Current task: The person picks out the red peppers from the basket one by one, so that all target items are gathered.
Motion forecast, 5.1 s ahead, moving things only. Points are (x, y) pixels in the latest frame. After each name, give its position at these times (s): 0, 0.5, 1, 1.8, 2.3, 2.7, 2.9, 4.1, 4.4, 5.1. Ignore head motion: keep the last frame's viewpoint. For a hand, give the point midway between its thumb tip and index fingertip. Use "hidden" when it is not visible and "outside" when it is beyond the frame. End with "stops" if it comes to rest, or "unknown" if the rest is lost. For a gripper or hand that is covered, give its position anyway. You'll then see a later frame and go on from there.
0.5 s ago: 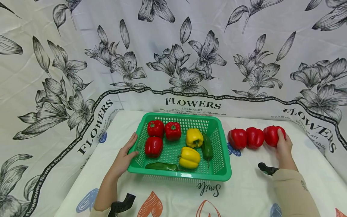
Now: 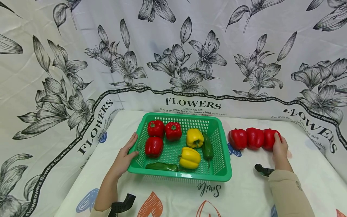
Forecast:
right hand: (278, 134) (278, 135) (280, 133) (261, 122) (227, 119) (204, 124) (196, 127) (159, 144) (157, 144) (150, 146)

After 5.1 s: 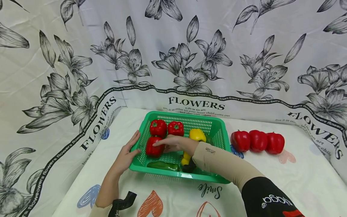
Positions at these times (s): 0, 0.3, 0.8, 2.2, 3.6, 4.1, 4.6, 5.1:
red bell pepper: (155, 146) (154, 148) (153, 148) (167, 142) (201, 135) (215, 137) (230, 142) (244, 146)
right hand: (153, 145) (149, 145) (149, 146) (162, 138) (197, 130) (211, 133) (229, 137) (245, 140)

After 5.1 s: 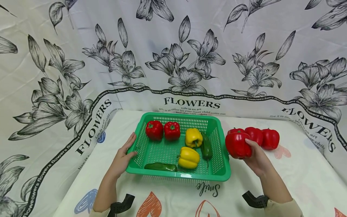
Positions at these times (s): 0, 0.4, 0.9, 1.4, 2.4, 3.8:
red bell pepper: (239, 144) (243, 149) (245, 155) (246, 157) (243, 159) (245, 154)
right hand: (239, 138) (244, 141) (244, 148) (245, 151) (245, 154) (241, 132)

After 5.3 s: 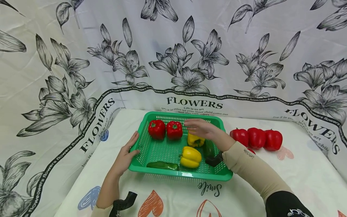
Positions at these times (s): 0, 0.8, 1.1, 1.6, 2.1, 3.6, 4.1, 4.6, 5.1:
red bell pepper: (174, 130) (174, 130) (174, 131) (172, 133) (172, 133) (176, 128) (187, 127) (203, 134) (220, 140)
right hand: (182, 123) (173, 129) (173, 131) (171, 134) (169, 135) (173, 125) (183, 124) (199, 129) (216, 135)

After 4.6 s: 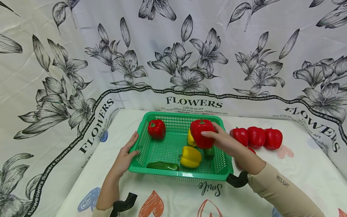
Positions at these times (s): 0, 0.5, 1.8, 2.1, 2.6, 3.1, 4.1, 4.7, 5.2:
red bell pepper: (203, 134) (220, 140) (266, 153) (270, 154) (271, 156) (268, 159) stops
right hand: (199, 129) (216, 134) (268, 145) (273, 147) (275, 149) (272, 151) (270, 156) (271, 156) (280, 143)

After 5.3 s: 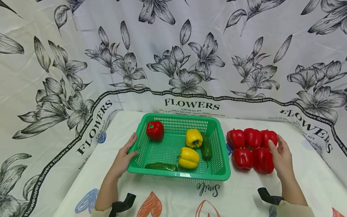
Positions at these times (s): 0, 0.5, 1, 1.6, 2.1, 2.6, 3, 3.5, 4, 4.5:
right hand: (273, 137) (250, 111) (218, 100) (193, 105) (175, 112) (164, 120) (158, 125) (152, 129) (148, 131) (150, 128)

